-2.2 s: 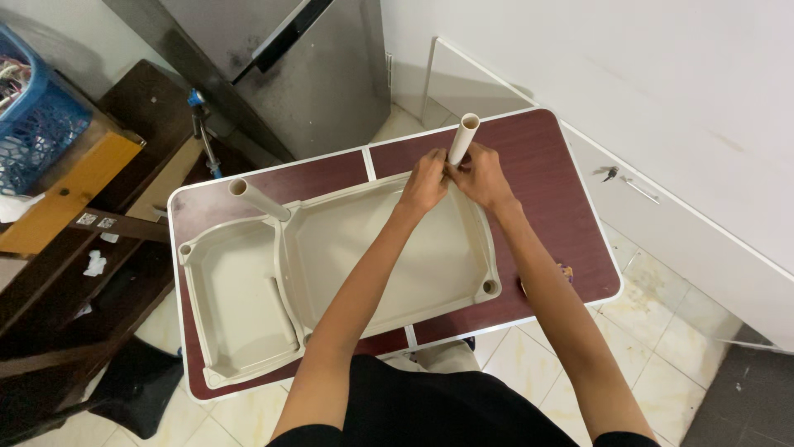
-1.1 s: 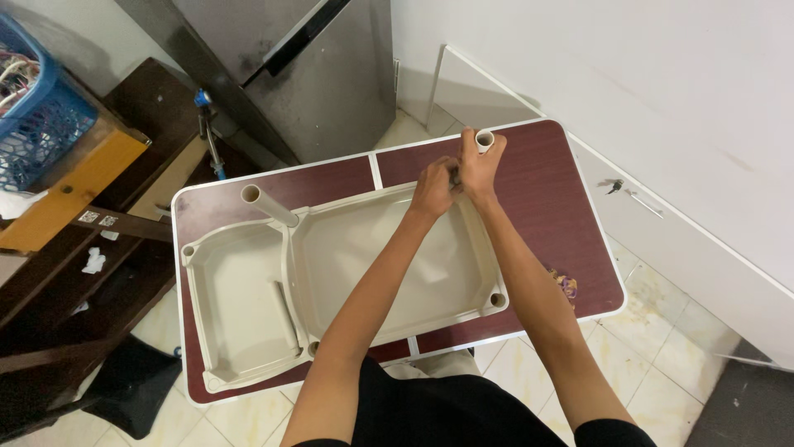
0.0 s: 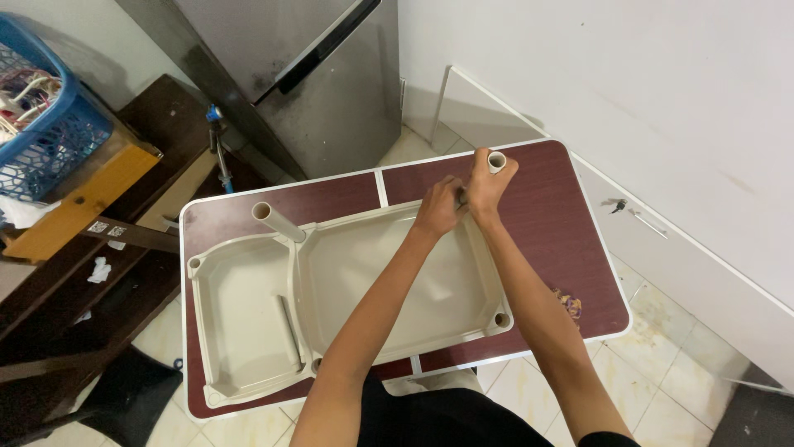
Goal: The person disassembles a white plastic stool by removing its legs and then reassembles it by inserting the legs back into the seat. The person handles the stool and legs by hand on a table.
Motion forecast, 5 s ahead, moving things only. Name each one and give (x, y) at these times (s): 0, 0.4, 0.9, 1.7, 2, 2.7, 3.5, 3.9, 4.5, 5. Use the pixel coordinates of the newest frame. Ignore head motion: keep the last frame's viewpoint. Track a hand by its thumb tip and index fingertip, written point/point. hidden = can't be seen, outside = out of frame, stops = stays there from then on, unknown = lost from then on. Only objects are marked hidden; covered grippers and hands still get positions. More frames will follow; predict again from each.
white plastic tube leg: (484, 178) (481, 177) (481, 175) (457, 128) (372, 145) (170, 259) (265, 313) (278, 312) (277, 321) (257, 345)
left hand: (469, 206)/(461, 196) (470, 207)/(461, 193) (472, 206)/(461, 190) (445, 170)/(446, 147) (370, 184)/(372, 155) (189, 279)/(187, 250) (264, 318)/(255, 302) (270, 323)/(270, 312) (257, 325)/(262, 322) (240, 283)/(227, 272)
right hand: (481, 147)/(479, 171) (471, 149)/(484, 170) (476, 137)/(481, 154) (454, 146)/(467, 129) (371, 170)/(375, 158) (192, 274)/(197, 245) (263, 319)/(283, 299) (268, 323)/(287, 312) (265, 328)/(279, 325) (158, 311)/(170, 273)

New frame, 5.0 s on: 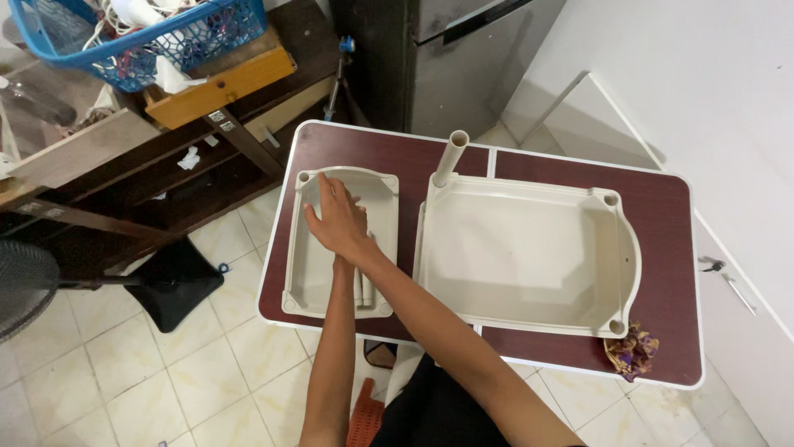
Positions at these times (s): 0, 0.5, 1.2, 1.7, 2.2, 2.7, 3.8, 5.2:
white plastic tube leg: (449, 159) (449, 159) (449, 159) (444, 163) (439, 171) (446, 174) (448, 175) (467, 121)
left hand: (365, 211)/(356, 198) (424, 153)/(419, 138) (459, 139)/(462, 124) (465, 167)/(461, 158) (453, 196)/(444, 166) (439, 197)/(431, 183) (438, 190)/(440, 195) (458, 159)/(448, 132)
right hand: (309, 210)/(324, 179) (392, 135)/(401, 95) (495, 147)/(495, 124) (449, 186)/(442, 164) (472, 194)/(458, 152) (427, 164)/(438, 172) (434, 146)/(436, 168) (463, 115)/(464, 103)

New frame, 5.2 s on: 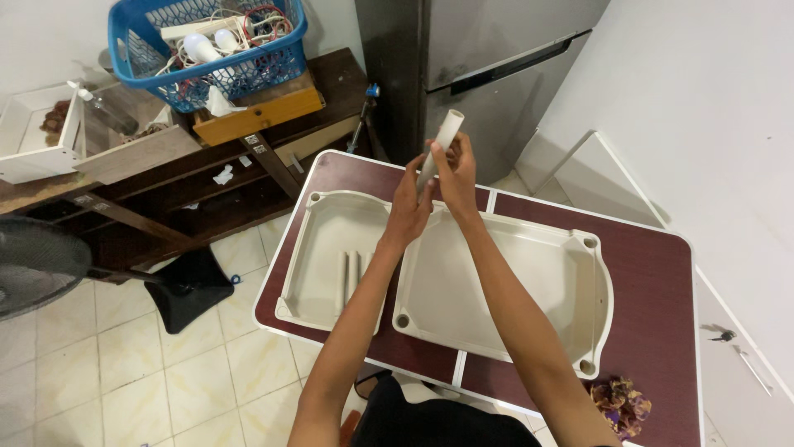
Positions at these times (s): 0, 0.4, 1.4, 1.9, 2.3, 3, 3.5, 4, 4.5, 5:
white plastic tube leg: (438, 149) (336, 139) (306, 257) (309, 268) (315, 263) (342, 278) stops
left hand: (429, 182)/(423, 157) (341, 165)/(336, 146) (305, 262)/(302, 250) (310, 271)/(306, 258) (312, 265)/(306, 258) (346, 188)/(354, 177) (462, 168)/(466, 153) (521, 216)/(535, 195) (541, 233)/(550, 208) (573, 245)/(590, 212)
right hand: (436, 144)/(442, 135) (335, 146)/(344, 130) (301, 260)/(312, 251) (297, 272)/(311, 267) (303, 268)/(316, 261) (329, 185)/(346, 164) (525, 176)/(546, 156) (603, 241)/(625, 225) (604, 260)/(610, 251) (628, 260)/(609, 260)

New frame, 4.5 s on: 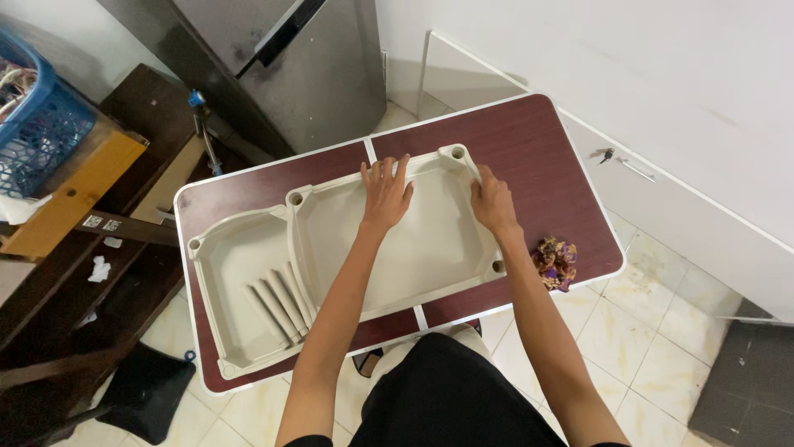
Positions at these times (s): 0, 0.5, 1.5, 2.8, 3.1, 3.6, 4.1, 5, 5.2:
large white plastic tray seat: (397, 236) (397, 236) (387, 246) (379, 243) (380, 243) (379, 236) (382, 242) (385, 234) (384, 236)
left hand: (412, 183)/(406, 155) (442, 181)/(438, 143) (508, 261)/(495, 259) (480, 293)/(478, 283) (486, 280)/(482, 280) (478, 282)/(486, 262) (490, 293)/(486, 278) (488, 292)/(487, 271) (485, 284)/(488, 270)
right hand: (474, 180)/(476, 168) (488, 174)/(479, 178) (479, 296)/(481, 273) (458, 279)/(458, 260) (458, 266)/(469, 250) (455, 276)/(456, 256) (455, 271)/(458, 248) (464, 277)/(471, 253) (463, 275)/(467, 251)

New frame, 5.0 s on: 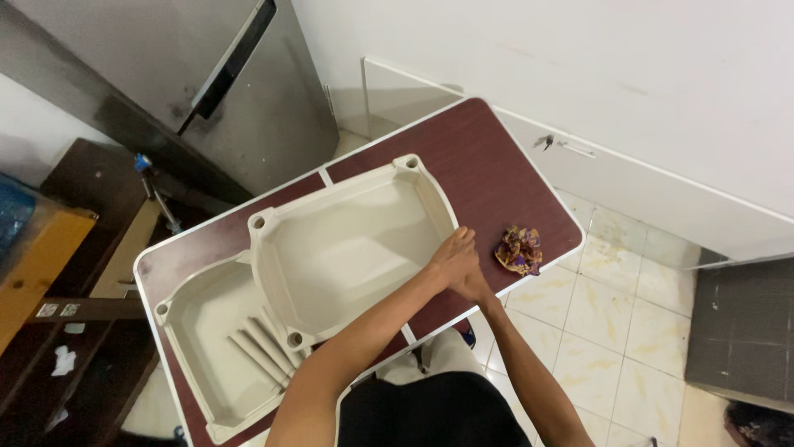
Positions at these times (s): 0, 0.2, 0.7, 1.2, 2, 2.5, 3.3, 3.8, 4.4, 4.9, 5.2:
left hand: (463, 286)/(459, 267) (460, 280)/(460, 266) (452, 274)/(456, 265) (460, 266)/(457, 261) (467, 258)/(457, 255) (467, 259)/(460, 254) (464, 286)/(469, 247) (460, 281)/(462, 251) (458, 287)/(456, 267) (463, 294)/(449, 282) (465, 290)/(454, 281)
right hand: (440, 277)/(443, 254) (438, 275)/(438, 252) (431, 269)/(428, 246) (435, 267)/(444, 234) (431, 273)/(438, 246) (436, 266)/(447, 244) (446, 290)/(444, 251) (445, 288)/(437, 259) (437, 290)/(427, 270) (431, 273)/(437, 254) (422, 278)/(424, 261)

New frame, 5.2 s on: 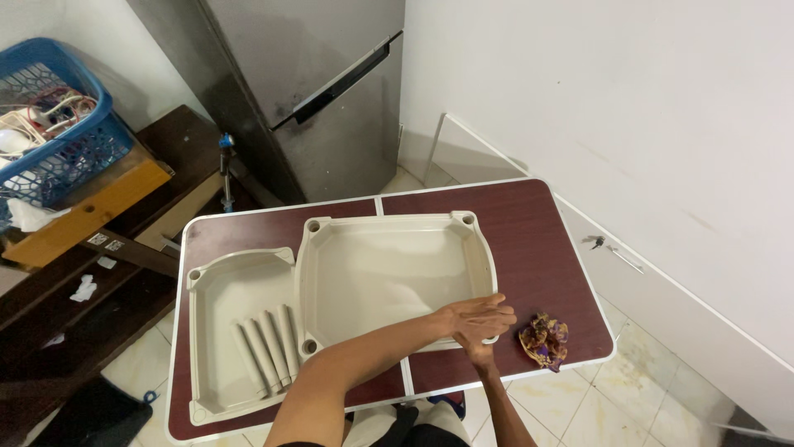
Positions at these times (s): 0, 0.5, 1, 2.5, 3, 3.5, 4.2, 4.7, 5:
left hand: (489, 346)/(480, 334) (489, 346)/(477, 329) (488, 346)/(481, 328) (487, 348)/(482, 332) (491, 334)/(482, 332) (480, 348)/(479, 337) (484, 346)/(488, 331) (488, 339)/(495, 319) (486, 341)/(496, 322)
right hand: (449, 320)/(456, 304) (453, 324)/(455, 307) (452, 325)/(458, 310) (465, 337)/(462, 318) (464, 322)/(472, 304) (460, 324)/(462, 307) (461, 328)/(459, 306) (474, 337)/(473, 313) (471, 339)/(474, 318)

